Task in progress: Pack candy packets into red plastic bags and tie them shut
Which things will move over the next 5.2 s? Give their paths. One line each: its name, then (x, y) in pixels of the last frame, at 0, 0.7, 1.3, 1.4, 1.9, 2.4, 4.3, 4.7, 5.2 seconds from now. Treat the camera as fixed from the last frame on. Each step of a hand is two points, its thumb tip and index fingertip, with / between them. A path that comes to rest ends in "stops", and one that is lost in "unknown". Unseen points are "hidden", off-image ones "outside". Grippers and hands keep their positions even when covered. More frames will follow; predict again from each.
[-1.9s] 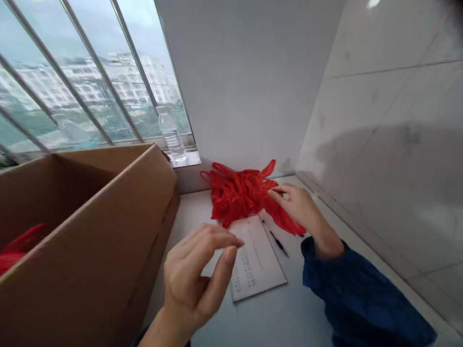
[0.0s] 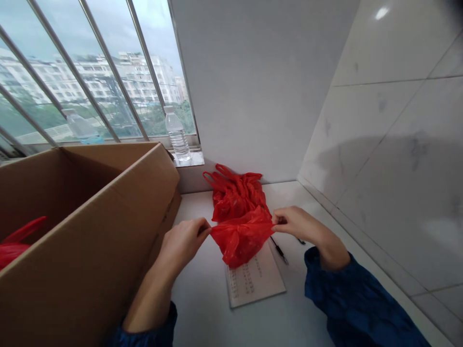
red plastic bag: (241, 238) (239, 242) (240, 242) (240, 245) (242, 232) (244, 235) (250, 260) (245, 260) (240, 267)
left hand: (209, 228)/(210, 233) (230, 228)/(236, 226) (210, 215)/(220, 216) (212, 220)/(221, 220) (198, 214)/(201, 218) (229, 229)/(222, 231) (209, 262)/(223, 234) (223, 241)/(227, 219) (229, 224)/(226, 236)
right hand: (274, 229)/(278, 230) (247, 224)/(247, 225) (261, 223)/(264, 217) (251, 234)/(252, 224) (280, 201)/(284, 206) (265, 211)/(269, 204) (252, 236)/(244, 239) (253, 234)/(238, 222) (247, 231)/(240, 227)

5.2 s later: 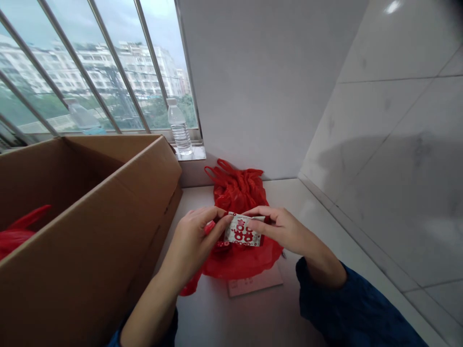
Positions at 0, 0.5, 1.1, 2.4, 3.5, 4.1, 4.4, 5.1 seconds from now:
white candy packet with red characters: (242, 230) (239, 219) (239, 212) (241, 238) (242, 244) stops
dark red candy packet with gold characters: (223, 241) (223, 241) (223, 241) (223, 241) (250, 215) (233, 217) (238, 223) (241, 213)
left hand: (230, 217)/(227, 228) (224, 209)/(219, 225) (232, 218)/(230, 229) (206, 246)/(217, 230) (232, 234)/(230, 234) (231, 215)/(231, 230) (229, 210)/(226, 230) (237, 223)/(226, 241)
right hand: (247, 224)/(240, 221) (252, 211)/(244, 215) (250, 225)/(243, 209) (253, 234)/(247, 233) (260, 213)/(257, 217) (259, 205)/(260, 205) (252, 208)/(255, 219) (258, 202)/(258, 210)

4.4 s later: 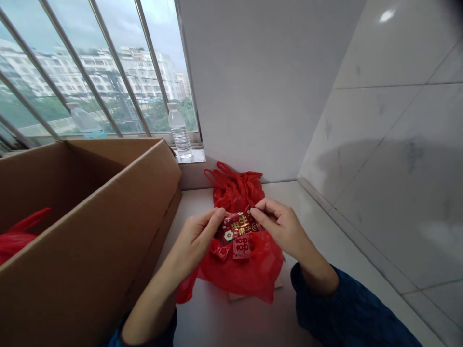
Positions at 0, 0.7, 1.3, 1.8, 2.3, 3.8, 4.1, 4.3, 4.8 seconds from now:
red plastic bag: (242, 268) (242, 268) (242, 268) (242, 268) (242, 268) (233, 258) (234, 259) (236, 263) (238, 267)
dark red candy packet with gold characters: (238, 226) (241, 215) (241, 214) (244, 220) (245, 225) (217, 241) hidden hidden hidden
red and white candy packet: hidden hidden hidden hidden hidden hidden (220, 239) (232, 234) (239, 231)
left hand: (229, 213)/(226, 232) (236, 225)/(225, 243) (232, 222)/(224, 241) (234, 228)/(222, 244) (229, 220)/(219, 235) (213, 251)/(217, 228) (210, 242)/(214, 225) (213, 231)/(220, 222) (231, 237)/(229, 237)
right hand: (252, 211)/(254, 221) (257, 204)/(257, 212) (258, 203)/(257, 211) (258, 205)/(259, 223) (249, 214)/(255, 225) (218, 250)/(217, 260) (229, 242)/(226, 243) (243, 223)/(241, 226) (250, 222)/(248, 223)

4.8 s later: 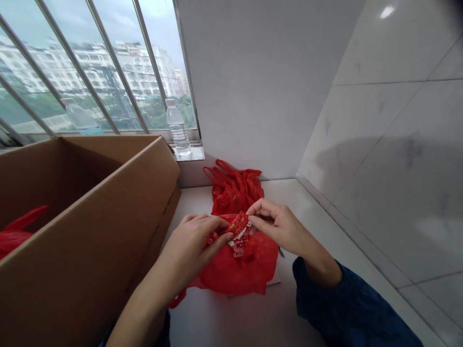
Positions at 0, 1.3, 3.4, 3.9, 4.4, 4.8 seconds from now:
red plastic bag: (237, 263) (231, 262) (241, 254) stops
red and white candy packet: (239, 227) (242, 247) hidden hidden hidden hidden
left hand: (231, 233)/(229, 234) (221, 220)/(218, 226) (226, 250)/(232, 225) (224, 251)/(230, 225) (224, 252)/(227, 225) (224, 251)/(225, 224)
right hand: (249, 218)/(247, 220) (247, 237)/(251, 246) (248, 234)/(239, 225) (240, 244)/(232, 230) unknown

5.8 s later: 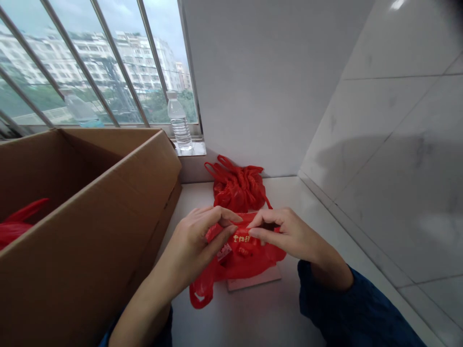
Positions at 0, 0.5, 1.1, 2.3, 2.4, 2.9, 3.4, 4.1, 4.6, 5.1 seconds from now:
bright red candy with gold lettering: (242, 237) (242, 239) (240, 225) (242, 214) (243, 214) (245, 217) (244, 220) (242, 223) hidden hidden
left hand: (233, 227)/(235, 226) (239, 225)/(240, 209) (234, 218)/(229, 225) (236, 221)/(232, 225) (236, 223)/(229, 228) (237, 222)/(228, 235) (238, 224)/(234, 224) (234, 222)/(233, 227) (224, 231)/(234, 227) (222, 229)/(231, 222)
right hand: (250, 233)/(252, 238) (244, 238)/(246, 240) (245, 217)/(248, 224) (250, 210)/(250, 214) (250, 209)/(251, 213) (253, 205)/(254, 215) (249, 211)/(251, 220) (248, 214)/(250, 222) (256, 228)/(250, 236) unknown

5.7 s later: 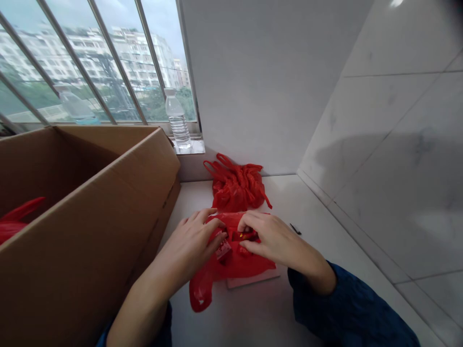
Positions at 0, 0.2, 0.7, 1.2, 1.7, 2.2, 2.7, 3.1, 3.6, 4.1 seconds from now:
red plastic bag: (239, 254) (240, 255) (240, 255) (240, 255) (240, 255) (243, 251) (241, 247) (242, 238) (240, 263) (250, 244)
small red candy with yellow mark: (246, 235) (245, 231) (239, 223) (240, 223) (240, 224) (239, 242) (239, 242) (241, 243) hidden hidden
left hand: (223, 233)/(225, 229) (229, 230)/(230, 230) (231, 229)/(231, 228) (230, 228)/(228, 233) (229, 228)/(228, 235) (223, 245)/(224, 235) (208, 317)/(215, 300) (184, 282)/(200, 259) (215, 240)/(221, 235) (248, 243)/(231, 202)
right hand: (245, 241)/(242, 236) (245, 237)/(244, 234) (248, 224)/(247, 225) (250, 222)/(248, 219) (251, 224)/(246, 220) (275, 238)/(269, 241) (271, 260)/(270, 255) (289, 220)/(297, 224) (233, 268)/(234, 220) (250, 210)/(235, 213)

